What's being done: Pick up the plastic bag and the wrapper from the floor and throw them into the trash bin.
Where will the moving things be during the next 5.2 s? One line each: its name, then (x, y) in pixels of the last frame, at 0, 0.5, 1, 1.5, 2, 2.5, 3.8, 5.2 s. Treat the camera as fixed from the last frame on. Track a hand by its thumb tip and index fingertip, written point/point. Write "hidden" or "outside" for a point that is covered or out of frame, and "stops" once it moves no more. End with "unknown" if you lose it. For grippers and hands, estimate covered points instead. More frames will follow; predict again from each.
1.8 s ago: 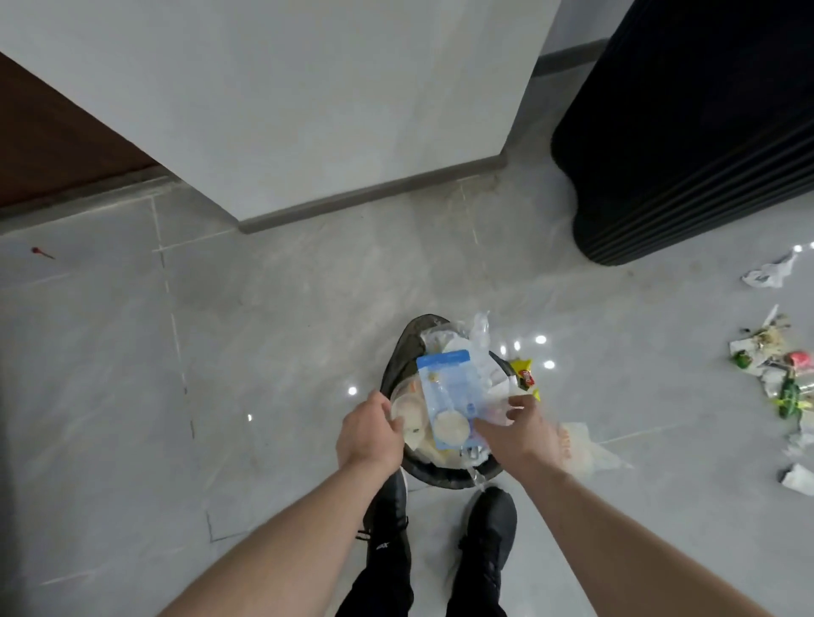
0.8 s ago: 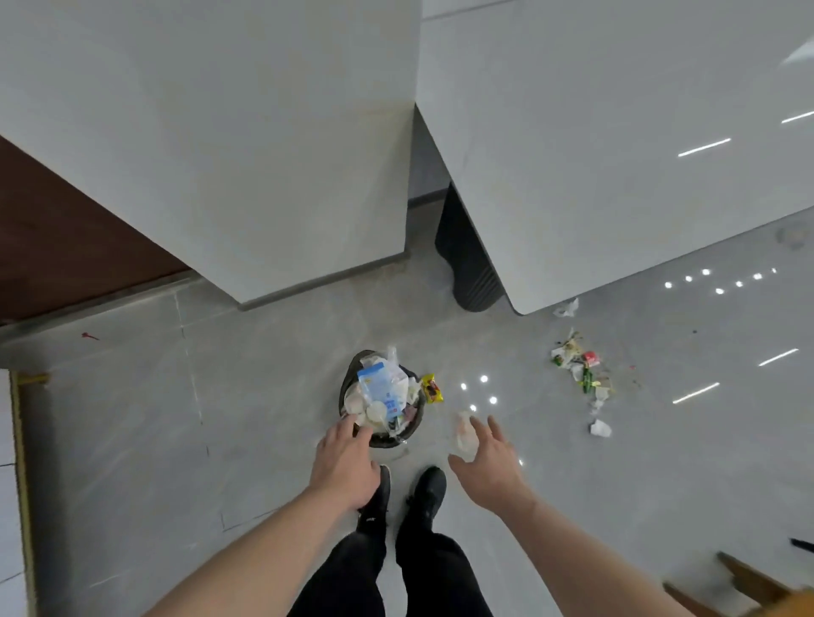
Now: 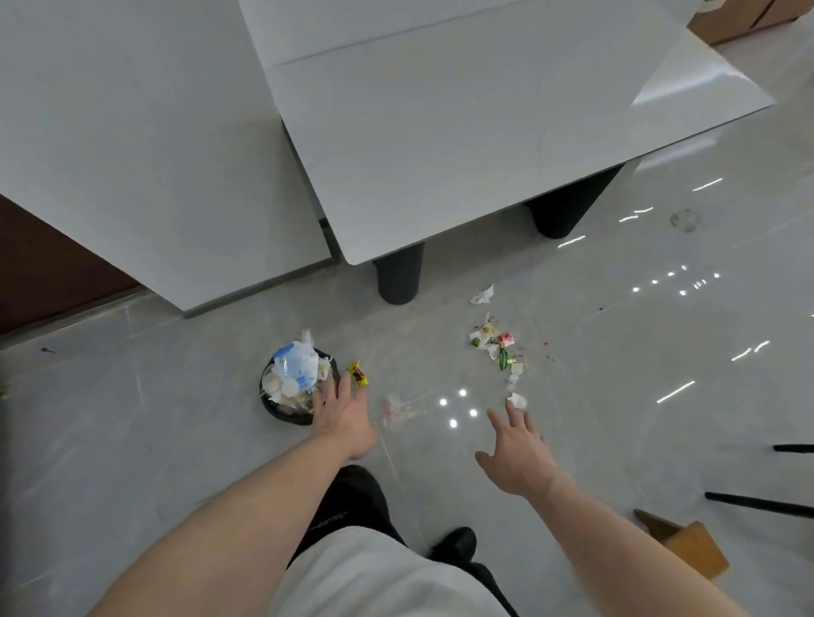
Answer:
yellow snack wrapper: (359, 374) (359, 374) (359, 374) (359, 374) (359, 374) (359, 374) (380, 390) (410, 384)
translucent plastic bag: (397, 411) (397, 411) (397, 411) (397, 411) (397, 411) (397, 411) (397, 411) (430, 400)
crumpled white tissue: (482, 295) (482, 295) (482, 295) (482, 295) (482, 295) (482, 295) (489, 325) hidden
stained paper and tissue wad: (485, 335) (485, 335) (485, 335) (485, 335) (485, 335) (485, 335) (486, 341) (518, 371)
left hand: (371, 421)/(361, 386) (466, 403)/(448, 376) (542, 372)/(515, 348) (525, 403)/(495, 389) (441, 378)/(420, 370) (407, 362)/(386, 358) (408, 396)/(385, 393) (440, 392)/(419, 383)
right hand: (476, 448)/(492, 406) (586, 410)/(591, 368) (643, 368)/(633, 328) (605, 355)/(593, 326) (511, 333)/(510, 311) (477, 317)/(477, 300) (489, 345)/(483, 328) (523, 371)/(513, 363)

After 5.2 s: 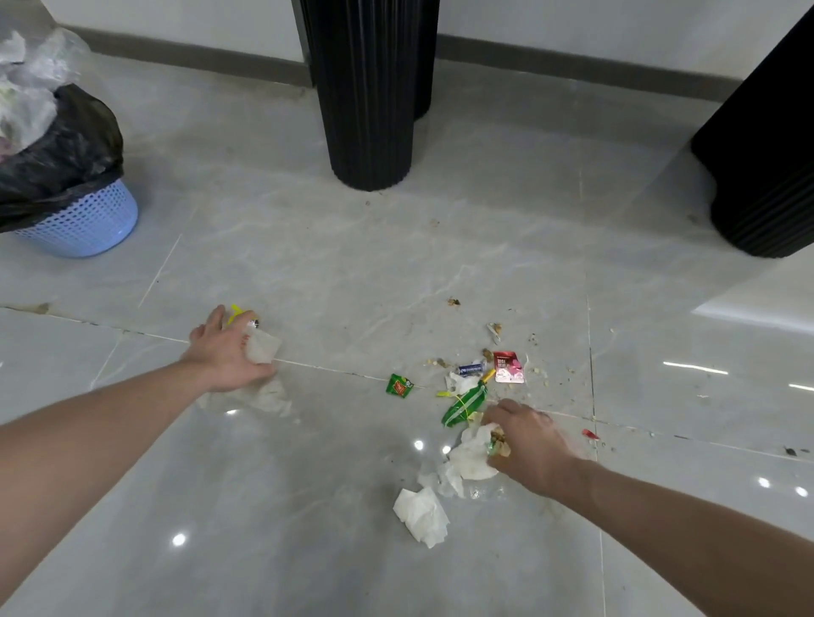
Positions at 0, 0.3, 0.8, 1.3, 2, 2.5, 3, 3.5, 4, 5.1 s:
yellow snack wrapper: (240, 315) (254, 342) (412, 481) (448, 504) (419, 419) hidden hidden hidden hidden outside
translucent plastic bag: (258, 375) (241, 394) (354, 541) (370, 561) (385, 532) hidden hidden hidden hidden outside
stained paper and tissue wad: (481, 449) (478, 456) (531, 456) (504, 458) (569, 442) hidden hidden hidden hidden outside
white tissue ball: (421, 515) (421, 515) (421, 515) (440, 525) (422, 438) hidden hidden hidden hidden outside
left hand: (275, 370)/(256, 324) (253, 380)/(257, 339) (371, 506)/(416, 462) (387, 515)/(446, 493) (377, 452)/(409, 382) unknown
right hand: (489, 456)/(479, 420) (502, 452)/(480, 432) (559, 471)/(544, 451) (528, 469)/(515, 447) (601, 468)/(599, 443) unknown

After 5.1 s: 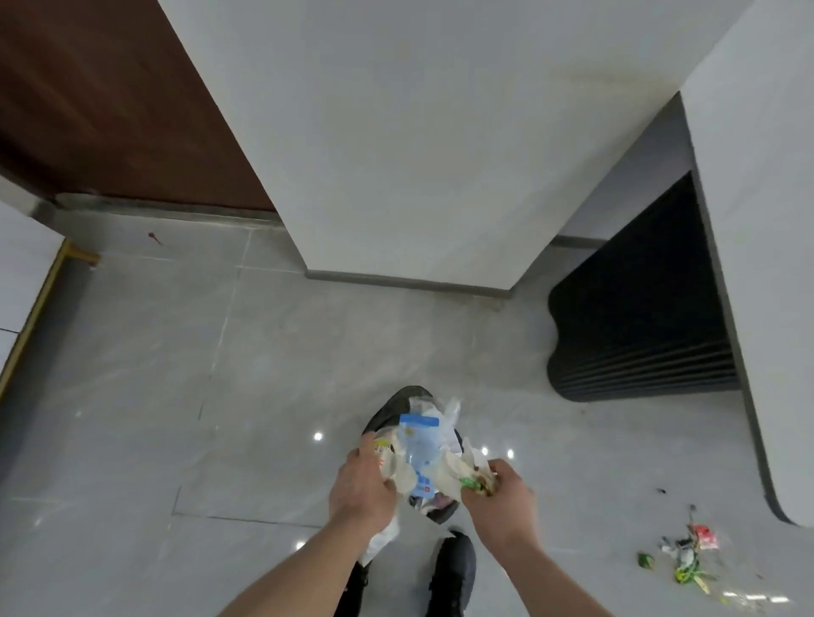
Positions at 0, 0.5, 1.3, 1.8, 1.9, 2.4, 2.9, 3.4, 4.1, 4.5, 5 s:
translucent plastic bag: (382, 534) (395, 454) (385, 460) (385, 460) (385, 460) hidden hidden hidden hidden hidden hidden
stained paper and tissue wad: (463, 472) (425, 475) (437, 482) stops
white tissue ball: (399, 472) (401, 432) hidden hidden hidden hidden hidden hidden hidden hidden hidden
long green wrapper: (687, 570) (687, 570) (687, 570) (687, 570) (687, 570) (687, 570) (687, 570) (687, 570) (722, 577) (770, 609) (778, 610)
small dark blue wrapper: (687, 545) (687, 545) (687, 545) (687, 545) (687, 545) (687, 545) (687, 545) (687, 545) (687, 545) (688, 555) (689, 568)
left hand: (387, 477)/(373, 429) (401, 463)/(374, 419) (451, 551)/(479, 490) outside outside outside outside/(700, 583) (656, 572)/(650, 546) (663, 581)/(672, 565) (711, 591)/(718, 571) (708, 590)/(722, 582)
right hand: (477, 496)/(475, 484) (423, 479)/(449, 456) (552, 602)/(581, 547) outside outside outside outside/(785, 585) (692, 580)/(687, 531) (735, 582)/(720, 573) outside/(771, 608) outside/(778, 601)

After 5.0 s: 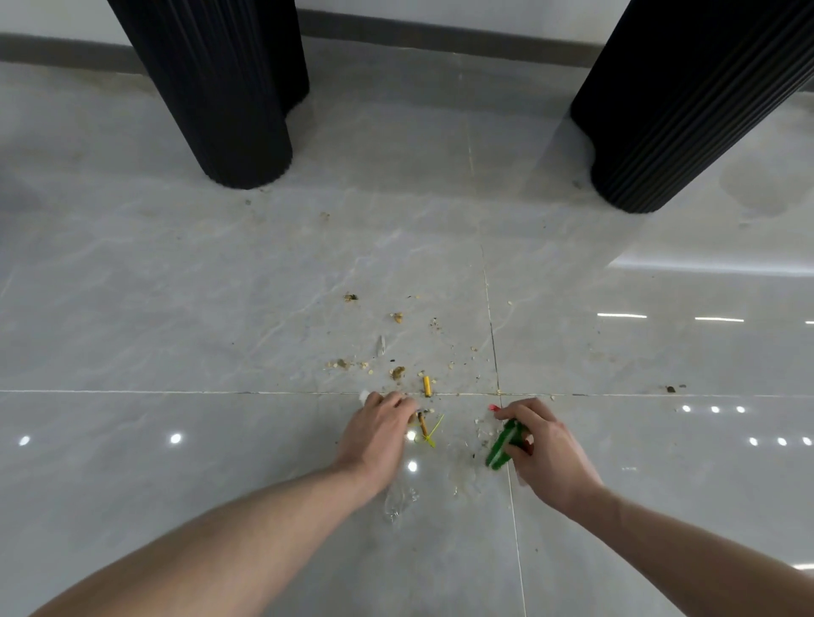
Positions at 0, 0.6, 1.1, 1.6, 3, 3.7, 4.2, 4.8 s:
long green wrapper: (504, 444) (494, 446) (505, 481) (514, 491) (45, 277) outside outside (322, 321)
red and pink packet: hidden hidden hidden hidden hidden hidden outside (394, 352)
small dark blue wrapper: (370, 403) (364, 424) (385, 501) (400, 528) hidden hidden outside (380, 352)
left hand: (384, 424)/(413, 410) (346, 428)/(362, 426) (380, 498)/(400, 497) (377, 499)/(391, 507) unknown
right hand: (520, 451)/(495, 424) (516, 463)/(479, 445) (529, 479)/(493, 473) (533, 498)/(509, 492) unknown

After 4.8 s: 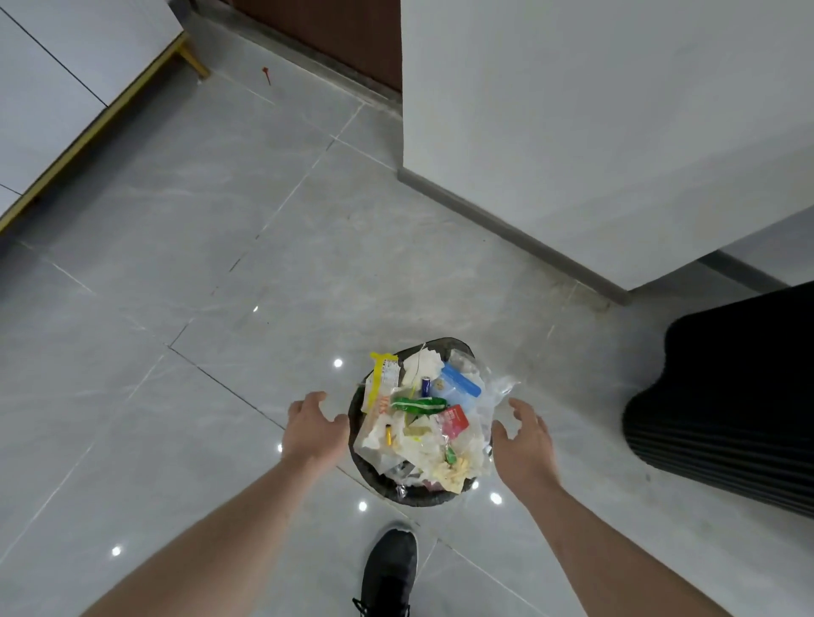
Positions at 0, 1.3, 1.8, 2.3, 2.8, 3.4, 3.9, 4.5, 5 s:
blue trash bin with black liner: (422, 420) outside outside outside outside outside stops
left hand: (337, 416)/(323, 393) outside outside outside outside outside outside unknown
right hand: (498, 422)/(511, 401) outside outside outside outside outside outside unknown

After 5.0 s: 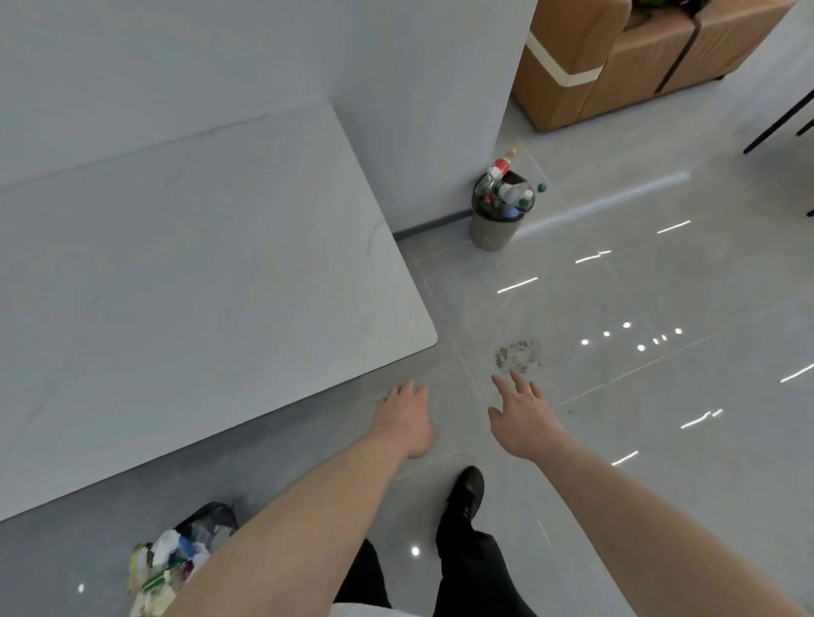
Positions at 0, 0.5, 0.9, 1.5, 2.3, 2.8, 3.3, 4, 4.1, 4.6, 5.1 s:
gray bin full of bottles: (500, 207) (500, 207) (500, 207) (500, 207) (498, 235) (495, 293) (449, 319) (434, 316) (434, 316) (471, 321) (491, 351)
clear bottle with red label and yellow cap: (497, 170) (497, 170) (497, 170) (497, 170) (497, 170) (497, 170) (497, 170) (438, 280) (445, 287) (507, 282) (505, 338)
left hand: (426, 423)/(421, 394) (506, 280)/(493, 265) (525, 200)/(509, 194) (494, 208)/(481, 214) (485, 243)/(483, 247) (475, 308)/(475, 311) (428, 331)/(427, 334) (410, 322)/(408, 323) (412, 324)/(410, 325) (456, 339)/(456, 336) (479, 374)/(480, 373)
right hand: (492, 406)/(497, 374) (577, 275)/(572, 252) (596, 192)/(589, 178) (540, 210)/(540, 203) (530, 237)/(533, 239) (548, 289)/(539, 281) (510, 293)/(500, 283) (462, 299)/(449, 299) (471, 307)/(459, 307) (533, 284)/(533, 283) (530, 353)/(547, 355)

